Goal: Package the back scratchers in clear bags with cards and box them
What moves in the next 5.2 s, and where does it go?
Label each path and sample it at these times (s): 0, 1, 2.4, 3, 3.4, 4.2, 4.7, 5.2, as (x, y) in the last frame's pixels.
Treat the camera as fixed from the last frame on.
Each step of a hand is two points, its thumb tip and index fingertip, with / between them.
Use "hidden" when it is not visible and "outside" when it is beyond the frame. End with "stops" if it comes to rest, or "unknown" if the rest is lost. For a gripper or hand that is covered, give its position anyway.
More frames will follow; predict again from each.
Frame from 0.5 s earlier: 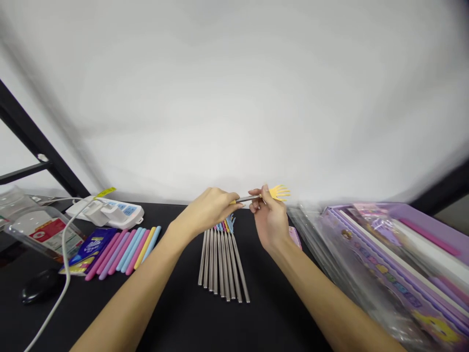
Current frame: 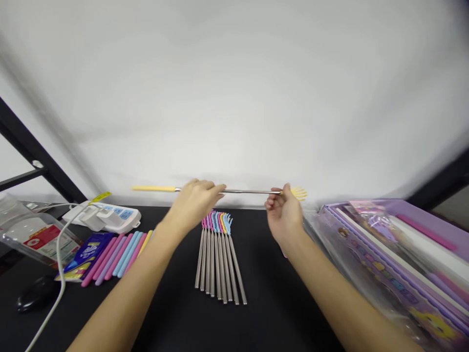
yellow telescopic back scratcher: (224, 191) (211, 185) (239, 192) (231, 185) (227, 182) (239, 197) (252, 204) (258, 228)
left hand: (217, 193)/(218, 188) (208, 184)/(209, 188) (220, 197)/(216, 200) (213, 187)/(217, 184) (185, 179)/(186, 181) (232, 203)/(229, 203) (254, 210)/(250, 217) (264, 232)/(260, 236)
right hand: (293, 182)/(285, 188) (307, 190)/(291, 193) (286, 176)/(272, 188) (298, 182)/(284, 186) (341, 184)/(324, 185) (274, 182)/(258, 192) (295, 185)/(293, 191) (330, 238)/(334, 238)

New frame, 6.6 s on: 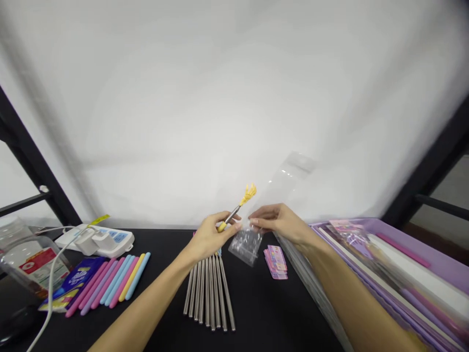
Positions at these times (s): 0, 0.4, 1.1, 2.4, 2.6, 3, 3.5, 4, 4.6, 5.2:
yellow telescopic back scratcher: (225, 223) (219, 225) (217, 232) (221, 224) (222, 223) (229, 221) (258, 210) (256, 212) (258, 208) (265, 206)
long clear plastic bag: (271, 202) (320, 186) (315, 182) (304, 183) (293, 192) (285, 198) (271, 207) (266, 206) (267, 205) (270, 202)
left hand: (240, 222)/(241, 221) (227, 225)/(229, 231) (226, 234)/(225, 244) (222, 230)/(224, 217) (224, 227)/(226, 213) (231, 228)/(231, 209) (229, 224)/(222, 211) (231, 223)/(230, 214) (231, 222)/(230, 215) (233, 230)/(234, 227)
right hand: (252, 219)/(251, 218) (273, 192)/(274, 198) (274, 192)/(275, 203) (270, 199)/(272, 206) (263, 203)/(264, 210) (253, 207)/(251, 211) (251, 208)/(247, 215) (248, 212)/(243, 220) (253, 206)/(249, 214) (259, 203)/(256, 209)

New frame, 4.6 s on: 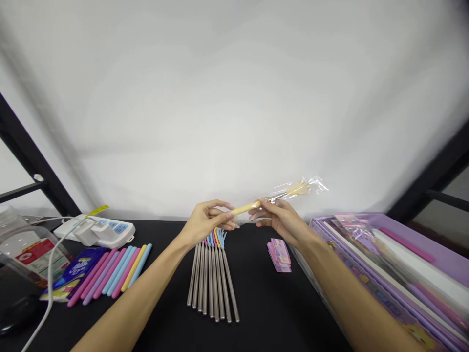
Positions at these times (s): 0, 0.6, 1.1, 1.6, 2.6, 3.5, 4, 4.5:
yellow telescopic back scratcher: (265, 201) (272, 199) (272, 201) (271, 202) (251, 199) (247, 255) (250, 254) (247, 267)
long clear plastic bag: (275, 198) (278, 195) (277, 197) (277, 197) (253, 191) (243, 254) (248, 252) (244, 266)
left hand: (237, 215)/(235, 208) (239, 224)/(239, 220) (242, 226)/(240, 214) (237, 222)/(235, 209) (243, 218)/(239, 212) (228, 199)/(225, 191) (232, 208)/(227, 201) (232, 213)/(222, 187)
right hand: (260, 199)/(255, 207) (266, 196)/(262, 202) (268, 195)/(263, 203) (264, 197)/(262, 204) (250, 239)/(245, 203) (258, 289)/(263, 282) (260, 295)/(263, 287) (267, 307)/(260, 294)

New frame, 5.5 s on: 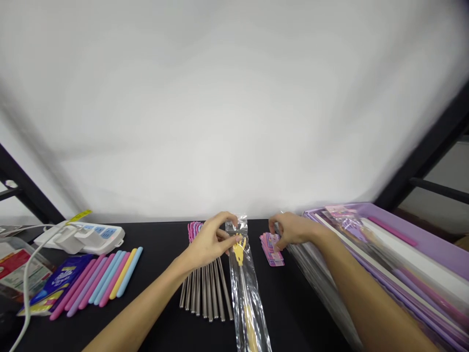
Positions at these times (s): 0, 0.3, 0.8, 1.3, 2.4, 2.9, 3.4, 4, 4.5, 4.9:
yellow telescopic back scratcher: (246, 298) (247, 301) (247, 303) (245, 306) (245, 316) (243, 312) (241, 319) (244, 317) (265, 287) (340, 237)
long clear plastic bag: (246, 288) (247, 291) (247, 293) (245, 294) (245, 299) (243, 300) (242, 313) (249, 318) (269, 284) (343, 235)
small pink header card: (274, 248) (274, 248) (276, 244) (248, 226) (245, 223) (242, 222) (243, 224) (245, 228) (244, 206) (281, 180)
left hand: (243, 237)/(239, 228) (244, 238)/(244, 232) (243, 240)/(243, 219) (243, 243)/(240, 215) (245, 252)/(244, 213) (244, 248)/(237, 205) (249, 252)/(236, 205) (254, 246)/(236, 205) (256, 223)/(239, 195) (288, 200)/(270, 185)
right hand: (276, 255)/(273, 234) (276, 258)/(272, 235) (282, 259)/(274, 230) (252, 232)/(238, 217) (249, 228)/(256, 224) (245, 221)/(244, 225) (243, 220)/(243, 225) (248, 217)/(248, 218) (255, 230)/(268, 220) (317, 217)/(319, 207)

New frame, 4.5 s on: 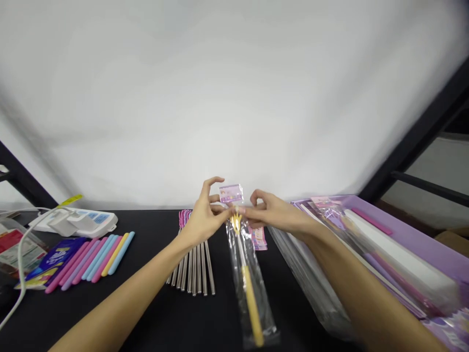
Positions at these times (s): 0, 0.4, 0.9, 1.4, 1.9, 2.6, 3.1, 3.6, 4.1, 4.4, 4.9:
yellow telescopic back scratcher: (245, 267) (344, 214) (394, 246) (380, 244) (377, 245) (387, 244) (266, 222) stops
long clear plastic bag: (245, 262) (347, 209) (410, 242) (399, 242) (396, 243) (409, 242) (246, 218) stops
small pink header card: (231, 195) (266, 171) (320, 199) (309, 203) stops
blue telescopic back scratcher: (209, 260) (209, 260) (209, 260) (209, 260) (209, 260) (209, 260) (209, 260) (209, 260) (211, 259) (201, 242) (173, 234)
left hand: (239, 209)/(226, 183) (271, 189)/(257, 175) (327, 228)/(326, 220) (305, 231)/(325, 218) (308, 234)/(324, 218) (306, 233)/(326, 220) (227, 225)/(228, 223) (206, 217)/(208, 220) (180, 235)/(180, 233) (157, 219)/(159, 219) (125, 258)/(120, 247)
right hand: (238, 215)/(252, 207) (297, 205)/(301, 197) (351, 236)/(348, 232) (342, 229)/(337, 222) (345, 226)/(340, 225) (347, 218)/(343, 219) (267, 248)/(247, 220) (246, 238)/(237, 227) (208, 246)/(210, 230) (200, 227)/(200, 224) (175, 225)/(178, 228)

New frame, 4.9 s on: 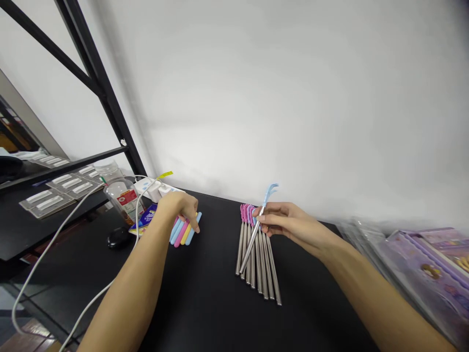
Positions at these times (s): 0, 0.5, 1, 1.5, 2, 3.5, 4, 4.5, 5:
blue telescopic back scratcher: (256, 228) (260, 227) (260, 227) (268, 220) (271, 217) (304, 191) (310, 192) (302, 195) (303, 196)
light blue handle sleeve: (193, 229) (197, 229) (198, 230) (229, 231) (235, 236) (249, 220) (252, 208) (263, 203) (270, 199)
bunch of pastel handle sleeves: (178, 231) (183, 231) (180, 231) (211, 233) (221, 236) (226, 233) stops
left hand: (199, 233)/(193, 221) (202, 234)/(199, 219) (198, 235)/(196, 213) (233, 238)/(225, 220) (239, 238)/(235, 229) (255, 229)/(250, 227) (258, 215)/(252, 220) (268, 207)/(269, 214) (281, 202)/(276, 209)
right hand: (257, 218)/(256, 221) (262, 219)/(261, 220) (261, 220)/(260, 221) (269, 212)/(265, 211) (272, 211)/(266, 209) (316, 182)/(317, 186) (320, 185)/(320, 188) (302, 195)/(302, 194) (297, 196)/(299, 194)

